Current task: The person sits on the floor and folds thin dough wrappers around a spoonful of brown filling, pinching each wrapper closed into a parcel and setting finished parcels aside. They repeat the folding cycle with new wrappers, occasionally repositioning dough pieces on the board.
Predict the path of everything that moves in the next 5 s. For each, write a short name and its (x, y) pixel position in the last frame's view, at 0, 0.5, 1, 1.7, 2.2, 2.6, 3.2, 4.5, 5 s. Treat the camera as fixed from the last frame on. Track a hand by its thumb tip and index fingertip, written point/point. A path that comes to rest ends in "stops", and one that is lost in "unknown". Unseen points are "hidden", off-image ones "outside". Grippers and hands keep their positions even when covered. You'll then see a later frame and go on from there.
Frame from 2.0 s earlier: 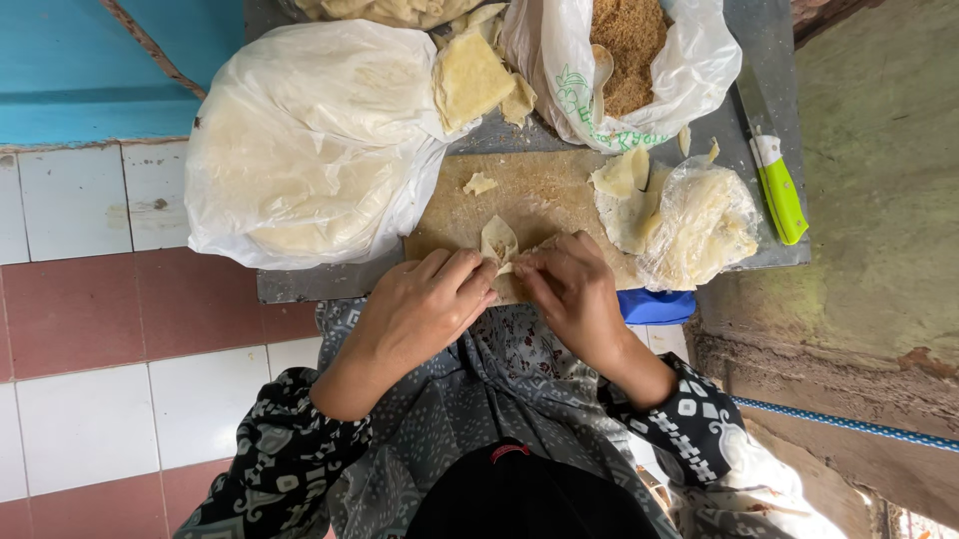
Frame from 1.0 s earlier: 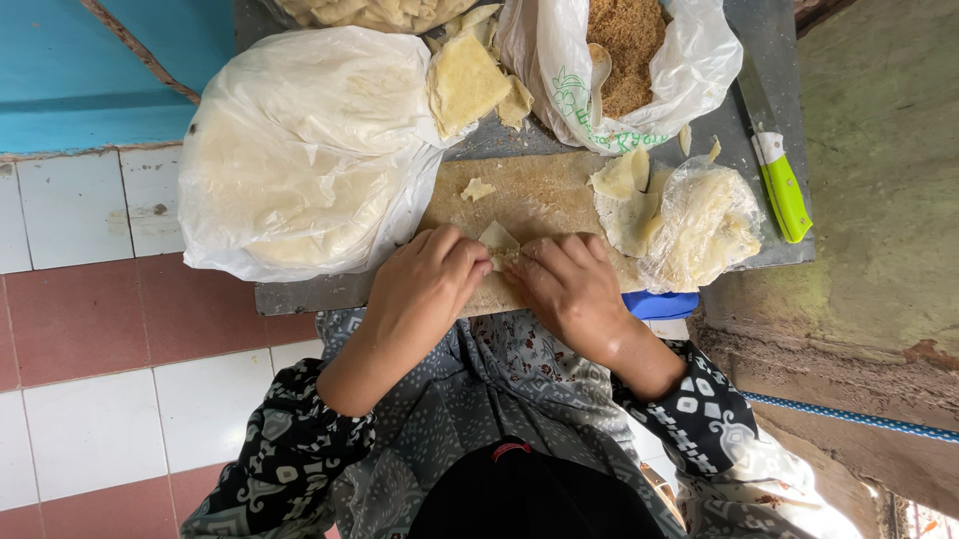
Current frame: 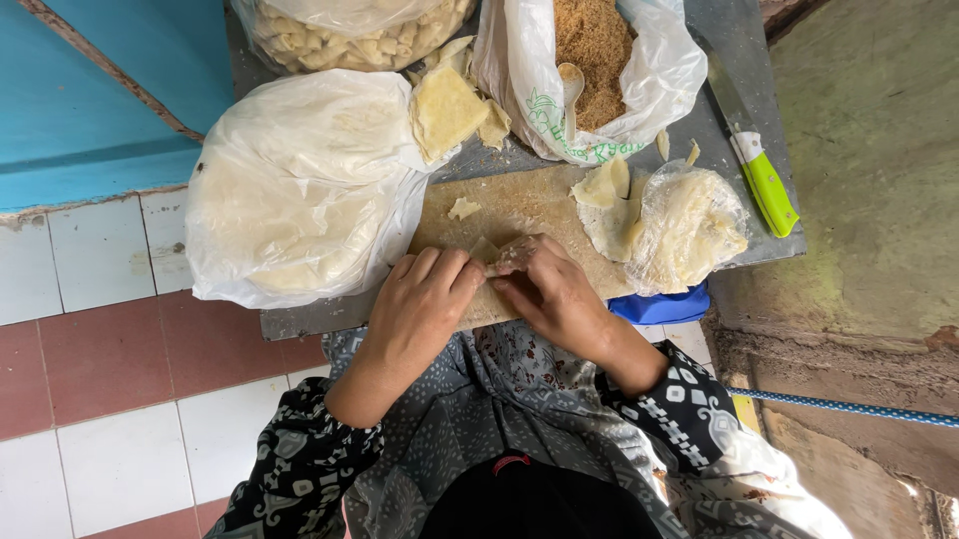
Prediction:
thin dough wrapper: (489, 262) (502, 265) (499, 273) (488, 267) (478, 265) (481, 256) (437, 242) hidden hidden
left hand: (469, 287)/(470, 270) (494, 287)/(487, 263) (490, 275)/(483, 263) (472, 275)/(474, 252) (463, 291)/(463, 244) (460, 280)/(459, 229) (371, 290)/(341, 246) unknown
right hand: (498, 287)/(495, 263) (509, 280)/(512, 253) (509, 276)/(513, 242) (492, 280)/(494, 252) (488, 285)/(488, 241) (495, 269)/(503, 218) (454, 257)/(447, 201) unknown

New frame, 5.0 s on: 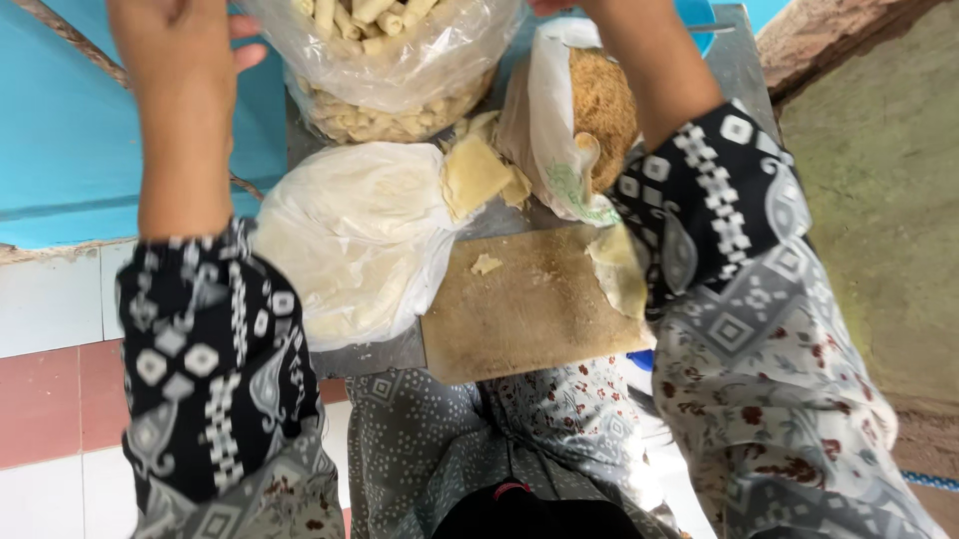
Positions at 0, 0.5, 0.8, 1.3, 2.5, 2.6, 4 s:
thin dough wrapper: hidden (470, 199) (477, 178) (507, 248) (551, 445) (546, 466) (365, 411)
left hand: outside (415, 316)/(388, 280) (480, 235)/(468, 202) (469, 251)/(490, 231) (525, 473)/(499, 450) (539, 483)/(523, 464) (343, 419)/(352, 399)
right hand: (563, 33)/(558, 20) (465, 208)/(471, 169) (481, 161)/(483, 125) (533, 265)/(532, 233) (567, 444)/(583, 384) (563, 450)/(578, 388) (548, 346)/(522, 323)

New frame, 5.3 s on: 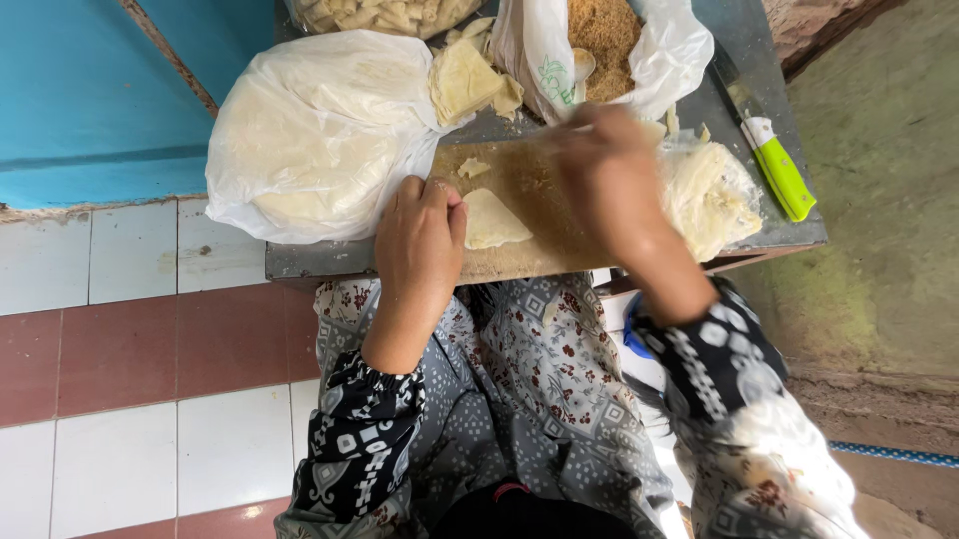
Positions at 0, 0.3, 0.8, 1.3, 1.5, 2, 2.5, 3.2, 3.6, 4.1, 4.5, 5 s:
thin dough wrapper: (490, 222) (486, 217) (503, 209) (484, 209) (481, 204) (482, 199) (491, 206) (503, 213) (496, 214) (507, 206) (498, 207) (512, 204)
small dough scrap: (474, 168) (501, 176) (551, 190) (488, 221) (491, 219) (492, 213) (498, 215) (507, 218) stops
left hand: (462, 207)/(450, 205) (461, 203)/(452, 197) (477, 194)/(475, 165) (471, 215)/(465, 196) (481, 222)/(477, 206) (491, 225)/(482, 225) (483, 225)/(480, 219) (478, 238)/(472, 222) (479, 234)/(447, 215) (489, 219)/(458, 188) (492, 220)/(458, 210) (489, 219)/(476, 205)
right hand: (560, 167)/(549, 147) (486, 161)/(481, 153) (556, 197)/(544, 173) (494, 215)/(492, 210) (499, 212)/(493, 205) (504, 210)/(507, 204) (515, 224)/(526, 212) (744, 273)/(708, 245) (752, 268)/(715, 241) (576, 211)/(548, 188) (534, 207)/(497, 164) (566, 160)/(548, 127)

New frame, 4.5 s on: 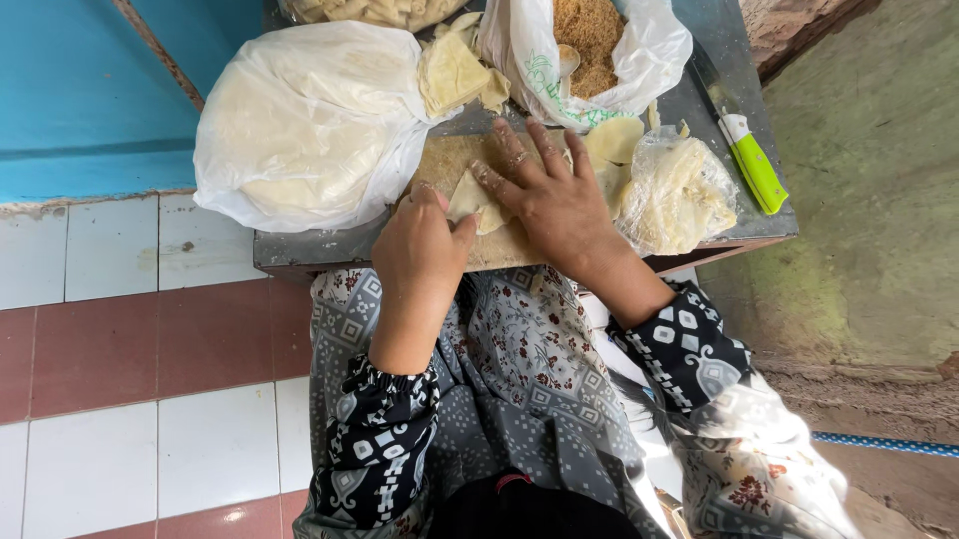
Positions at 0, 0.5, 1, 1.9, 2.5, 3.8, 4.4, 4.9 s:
plastic spoon: (566, 64) (566, 64) (575, 49) (591, 53) (509, 191) (575, 51) stops
left hand: (473, 216)/(440, 207) (470, 216)/(457, 201) (472, 218)/(455, 189) (464, 219)/(459, 195) (466, 212)/(449, 186) (476, 207)/(469, 201) (479, 208)/(474, 183) (481, 234)/(475, 209)
right hand: (513, 205)/(477, 162) (543, 159)/(526, 128) (597, 69)/(598, 61) (650, 64)/(644, 60) (570, 220)/(554, 203) (520, 200)/(531, 189) (501, 199)/(499, 175) (519, 228)/(506, 205)

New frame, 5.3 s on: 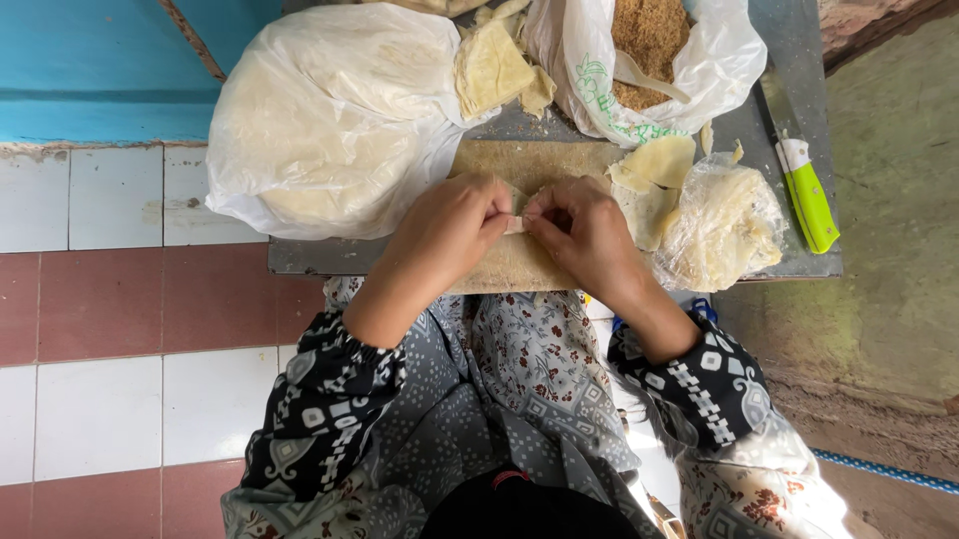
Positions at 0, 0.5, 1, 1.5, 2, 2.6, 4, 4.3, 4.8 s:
thin dough wrapper: (514, 219) (505, 208) (506, 209) (503, 205) (499, 208) (499, 183) hidden hidden hidden
thin dough wrapper: (643, 213) (643, 213) (643, 213) (643, 213) (643, 213) (643, 213) (643, 213) (621, 219) (585, 230)
left hand: (510, 217)/(497, 211) (501, 231)/(492, 222) (501, 220)/(499, 208) (503, 206)/(484, 208) (496, 218)/(488, 198) (474, 201)/(473, 144) (403, 271)/(408, 258) (415, 285)/(417, 276) (437, 315)/(437, 304)
right hand: (534, 220)/(539, 216) (525, 231)/(523, 217) (520, 218)/(523, 205) (517, 212)/(516, 194) (515, 221)/(508, 198) (532, 206)/(513, 143) outside (583, 115)/(581, 106) (624, 220)/(634, 214)

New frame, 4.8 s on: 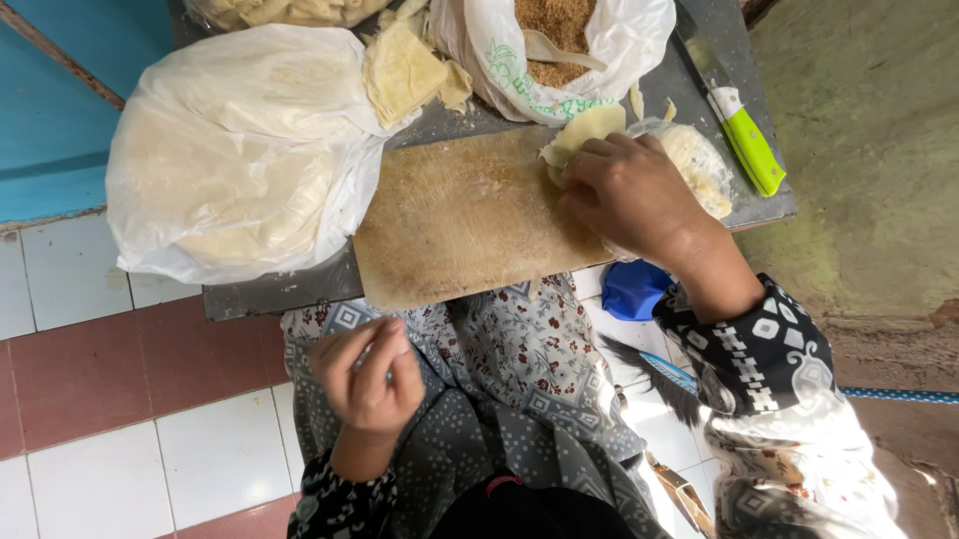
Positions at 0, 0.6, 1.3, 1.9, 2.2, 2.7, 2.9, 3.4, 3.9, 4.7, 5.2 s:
thin dough wrapper: (530, 215) (496, 234) (484, 243) (477, 240) (487, 230) (465, 234) stops
torn dough piece: hidden hidden hidden hidden (558, 150) (575, 174) (500, 258) (497, 323) (468, 247) stops
left hand: (398, 331)/(394, 321) (481, 246)/(436, 185) (469, 262)/(462, 215) (468, 229)/(467, 216) (469, 206)/(467, 192) (491, 248)/(508, 237) (488, 265)/(510, 265) (492, 324)/(499, 317) (456, 244)/(444, 256) (403, 250)/(415, 230) (385, 246)/(395, 227)
right hand: (573, 200)/(581, 192) (532, 287)/(501, 264) (505, 236)/(494, 218) (551, 202)/(544, 191) (574, 167)/(569, 164) (587, 187)/(586, 185) (528, 302)/(520, 291) (510, 311)/(503, 285) (486, 234)/(498, 233) (707, 222)/(691, 196) (708, 272)/(675, 228)

